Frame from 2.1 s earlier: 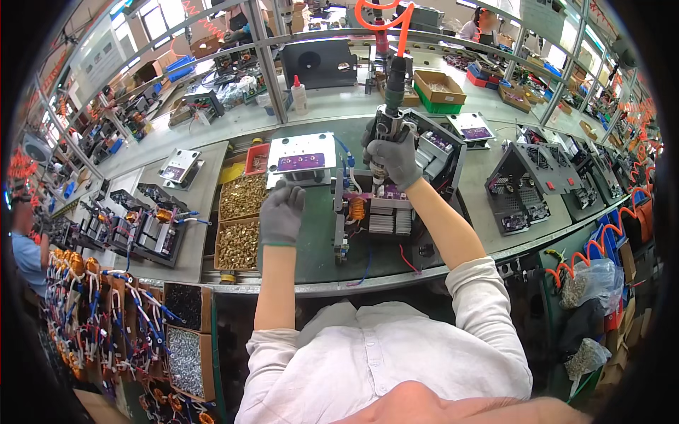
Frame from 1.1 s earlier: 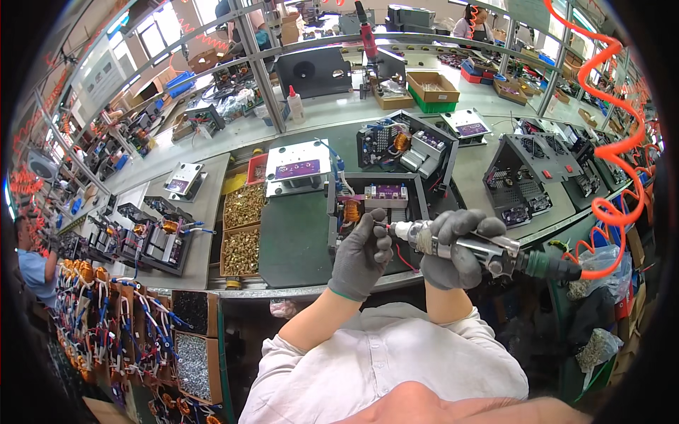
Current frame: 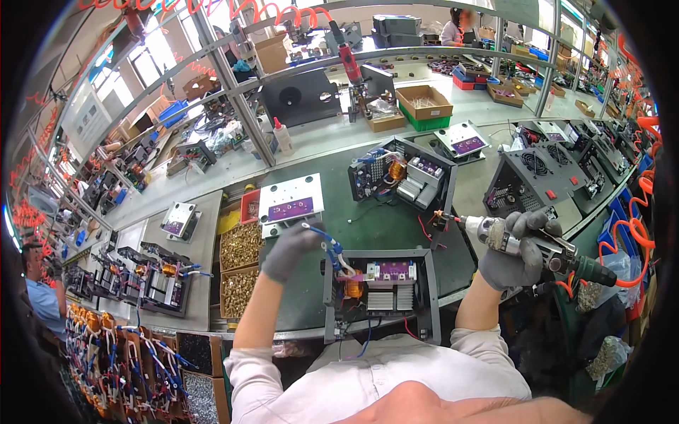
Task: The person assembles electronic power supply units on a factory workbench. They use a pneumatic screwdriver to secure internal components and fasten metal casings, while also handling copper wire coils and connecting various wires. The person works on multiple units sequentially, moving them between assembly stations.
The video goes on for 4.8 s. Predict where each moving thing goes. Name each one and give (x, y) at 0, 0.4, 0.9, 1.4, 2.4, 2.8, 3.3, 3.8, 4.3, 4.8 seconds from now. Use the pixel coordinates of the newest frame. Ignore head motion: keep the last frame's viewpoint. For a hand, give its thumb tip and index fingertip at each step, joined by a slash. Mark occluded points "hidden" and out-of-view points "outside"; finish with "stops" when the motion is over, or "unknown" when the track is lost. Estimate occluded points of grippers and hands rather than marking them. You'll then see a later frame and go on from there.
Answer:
pneumatic screwdriver with orange hose: (533, 245) (542, 249) (522, 209) (465, 112) (412, 119) (392, 120) (392, 123) (461, 145) (452, 230) (470, 219)
open black power supply unit: (406, 181) (407, 178) (397, 200) (401, 203) (388, 190) stops
left hand: (318, 242)/(321, 223) (366, 166)/(361, 163) (353, 201)/(344, 180) (379, 192)/(382, 163) (388, 187)/(381, 168) (389, 190)/(379, 169) (379, 194)/(372, 169) (360, 186)/(347, 182) (340, 169)/(338, 169) (233, 207)/(231, 208)
right hand: (527, 250)/(555, 220) (530, 248)/(553, 220) (511, 207)/(531, 179) (450, 116)/(451, 96) (395, 134)/(397, 119) (379, 138)/(381, 129) (377, 142)/(376, 128) (437, 163)/(426, 148) (427, 245)/(429, 226) (448, 231)/(453, 212)

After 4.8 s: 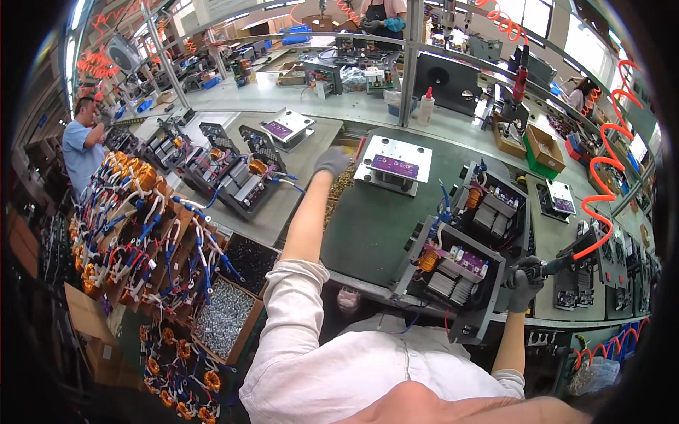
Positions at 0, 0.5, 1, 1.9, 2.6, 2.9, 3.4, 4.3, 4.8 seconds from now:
pneumatic screwdriver with orange hose: (539, 270) (545, 270) (544, 278) (541, 284) (541, 286) (547, 280) (572, 307) (551, 321) (550, 331)
left hand: (349, 155)/(344, 155) (335, 176)/(335, 170) (316, 159)/(320, 155) (319, 163)/(323, 159) (325, 165)/(324, 159) (321, 155)/(327, 156) (457, 246)/(463, 258) (466, 260)/(474, 273) (465, 258)/(475, 270)
right hand: (518, 271)/(529, 258) (530, 268)/(538, 260) (527, 274)/(536, 265) (526, 277)/(536, 269) (527, 279)/(536, 272) (530, 276)/(539, 268) (559, 313)/(592, 289) (524, 314)/(558, 300) (531, 324)/(561, 315)

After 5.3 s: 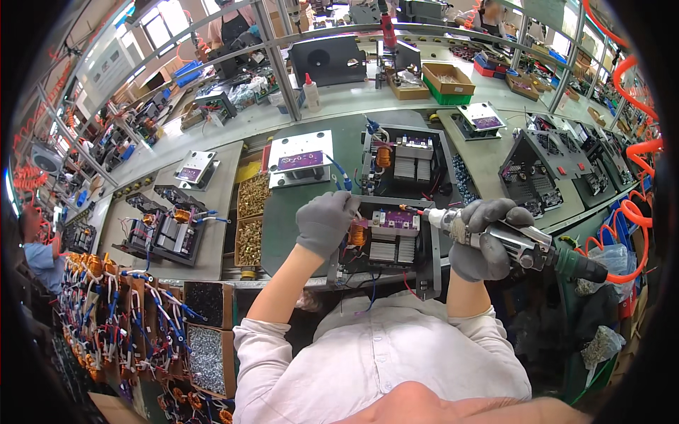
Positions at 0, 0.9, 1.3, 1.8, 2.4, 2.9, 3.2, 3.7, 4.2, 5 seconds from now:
pneumatic screwdriver with orange hose: (515, 242) (524, 233) (501, 235) (486, 206) (460, 176) (446, 160) (451, 166) (447, 162) (513, 206) (496, 257)
left hand: (358, 200)/(345, 203) (380, 213)/(365, 219) (383, 221)/(363, 228) (378, 219)/(358, 225) (388, 213)/(371, 216) (393, 209)/(382, 210) (378, 209)/(368, 203) (380, 198)/(374, 197) (378, 220)/(394, 220) (380, 217)/(398, 220)
right hand: (487, 244)/(519, 212) (503, 233)/(531, 199) (464, 226)/(496, 198) (446, 212)/(459, 184) (419, 198)/(424, 170) (416, 184)/(419, 160) (419, 191)/(423, 163) (416, 187)/(417, 160) (486, 220)/(496, 176) (457, 254)/(489, 228)

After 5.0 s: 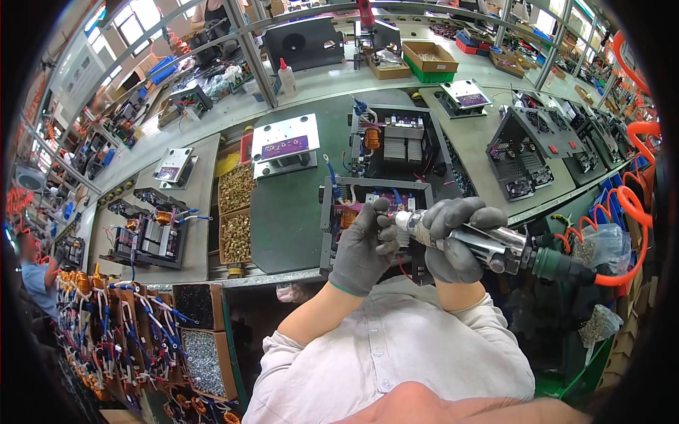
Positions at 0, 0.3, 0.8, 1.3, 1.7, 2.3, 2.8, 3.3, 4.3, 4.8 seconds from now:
pneumatic screwdriver with orange hose: (490, 245) (496, 239) (511, 211) (465, 184) (450, 160) (429, 145) (437, 125) (510, 192) (516, 152) (520, 126)
left hand: (362, 202)/(382, 205) (376, 214)/(395, 229) (365, 198)/(357, 198) (368, 204)/(355, 202) (365, 198)/(353, 197) (369, 196)/(365, 199) (327, 164)/(334, 154) (368, 182)/(385, 190) (384, 132)/(387, 136) (383, 111)/(374, 108)
right hand: (448, 241)/(482, 214) (450, 239)/(484, 213) (480, 212)/(508, 171) (413, 193)/(424, 163) (401, 182)/(409, 149) (390, 170)/(393, 141) (402, 161)/(398, 137) (482, 205)/(503, 156) (499, 149)/(520, 119) (497, 117)/(517, 99)

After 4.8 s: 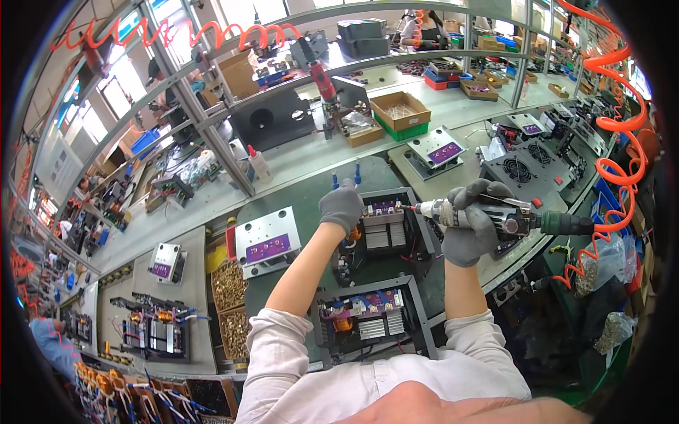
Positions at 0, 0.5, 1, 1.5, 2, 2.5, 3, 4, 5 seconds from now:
pneumatic screwdriver with orange hose: (501, 218) (475, 192) (439, 174) (467, 193) (447, 192) (441, 180) (419, 156) (396, 142) (461, 175)
left hand: (356, 195)/(347, 193) (358, 201)/(355, 199) (368, 199)/(351, 209) (371, 210)/(356, 220) (371, 215)/(359, 221) (373, 219)/(356, 222) (375, 209)/(355, 211) (371, 205)/(351, 202) (341, 201)/(360, 207)
right hand: (474, 214)/(497, 185) (434, 184)/(459, 158) (404, 184)/(415, 160) (436, 189)/(452, 162) (408, 190)/(423, 165) (402, 189)/(412, 166) (391, 175)/(392, 157) (378, 165)/(379, 152) (429, 185)/(439, 151)

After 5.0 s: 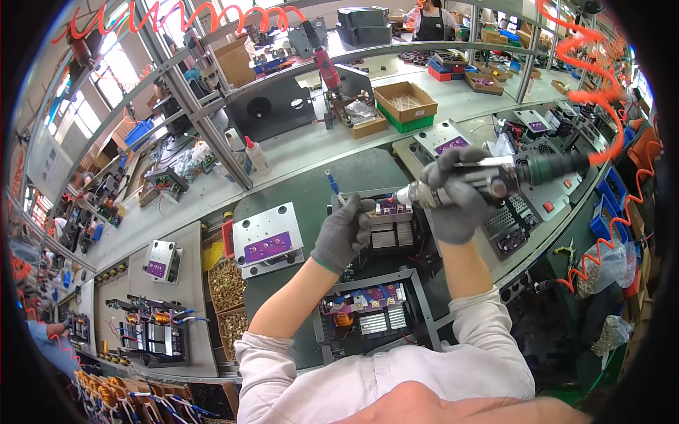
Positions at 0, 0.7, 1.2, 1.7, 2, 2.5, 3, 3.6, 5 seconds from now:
pneumatic screwdriver with orange hose: (486, 180) (477, 226) (500, 204) (487, 172) (472, 151) (440, 153) (425, 175) (436, 159) (367, 148)
left hand: (350, 197)/(369, 204) (356, 207)/(381, 215) (345, 187)/(342, 181) (364, 209)/(366, 197) (363, 210)/(365, 199) (362, 210)/(359, 204) (365, 208)/(354, 210) (368, 202)/(357, 206) (356, 209)/(352, 212)
right hand: (451, 188)/(465, 152) (444, 232)/(471, 195) (485, 203)/(503, 169) (453, 174)/(465, 145) (445, 166)/(446, 139) (418, 174)/(415, 150) (395, 189)/(400, 162) (404, 177)/(406, 154) (357, 175)/(355, 160)

